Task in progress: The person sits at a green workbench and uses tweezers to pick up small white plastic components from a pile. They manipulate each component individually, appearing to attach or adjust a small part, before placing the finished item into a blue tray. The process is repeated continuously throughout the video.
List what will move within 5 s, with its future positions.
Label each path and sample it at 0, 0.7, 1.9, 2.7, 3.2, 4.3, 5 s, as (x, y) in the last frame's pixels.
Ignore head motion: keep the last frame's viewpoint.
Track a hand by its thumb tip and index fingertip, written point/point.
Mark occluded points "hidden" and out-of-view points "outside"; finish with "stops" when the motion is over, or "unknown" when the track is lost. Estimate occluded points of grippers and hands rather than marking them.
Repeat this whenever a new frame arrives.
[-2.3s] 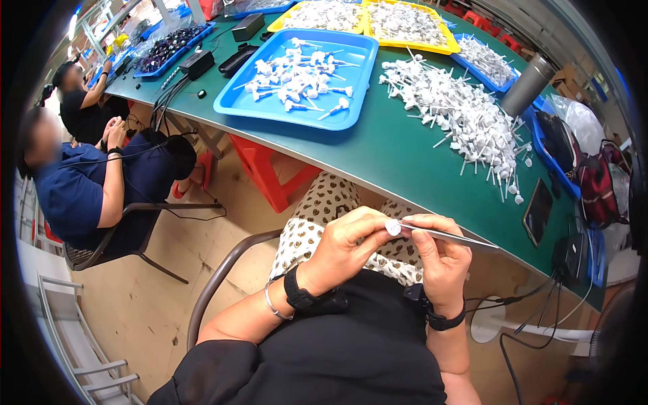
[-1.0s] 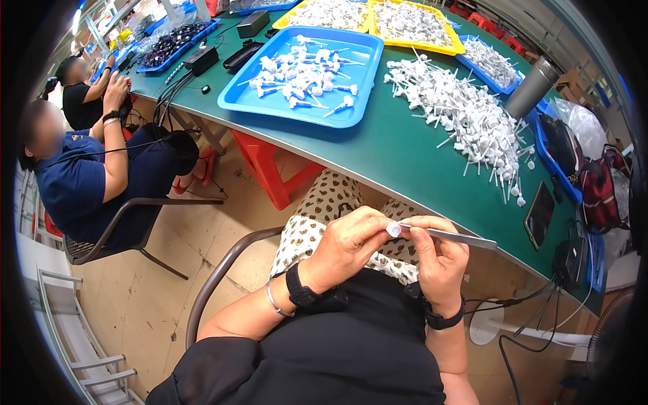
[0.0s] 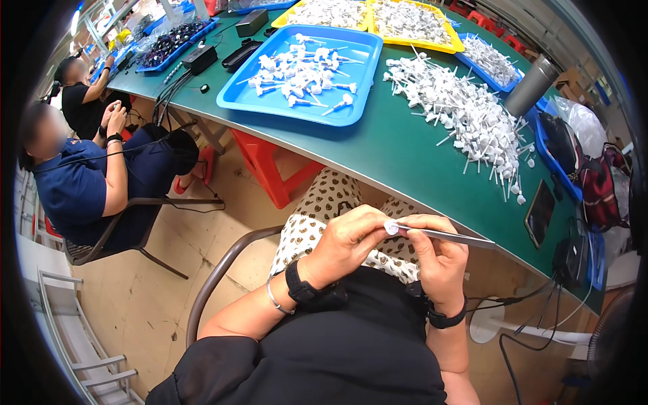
metal tweezers: (447, 236) (449, 233) (446, 235) (443, 237) (441, 238) (468, 226) (523, 223)
left hand: (386, 233)/(393, 222) (388, 233)/(394, 222) (387, 234)/(394, 223) (387, 235)/(393, 224) (389, 237)/(395, 225) (381, 217)/(388, 211) (438, 130)/(454, 127)
right hand: (409, 230)/(409, 221) (410, 228)/(409, 222) (409, 230)/(409, 222) (404, 231)/(404, 223) (402, 231)/(402, 225) (443, 219)/(442, 208) (505, 210)/(503, 201)

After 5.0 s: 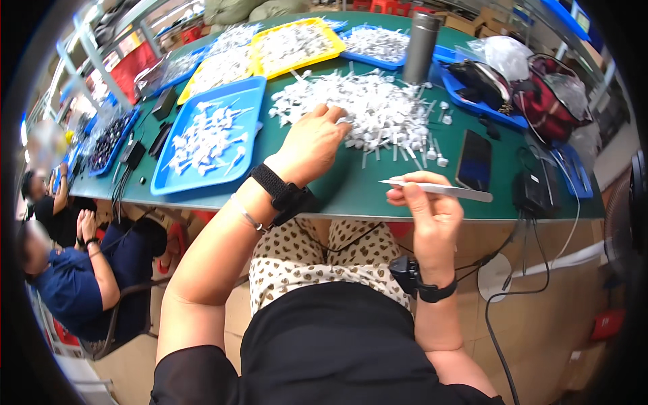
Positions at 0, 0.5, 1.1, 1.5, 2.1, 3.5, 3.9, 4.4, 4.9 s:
metal tweezers: (436, 188) (437, 190) (380, 216) (367, 228) (366, 226) (366, 231) (365, 233) (363, 230) (361, 227)
white plastic stemmed component: hidden hidden (323, 225) (322, 234) (322, 238) stops
left hand: (332, 138)/(347, 129) (321, 138)/(317, 137) (323, 236)/(326, 227) (319, 243)/(321, 234) (319, 245)/(321, 238) stops
right hand: (408, 185)/(405, 177) (406, 185)/(402, 180) (350, 220)/(348, 208) (332, 233)/(329, 225) (332, 231)/(328, 226) (329, 239)/(327, 231) stops

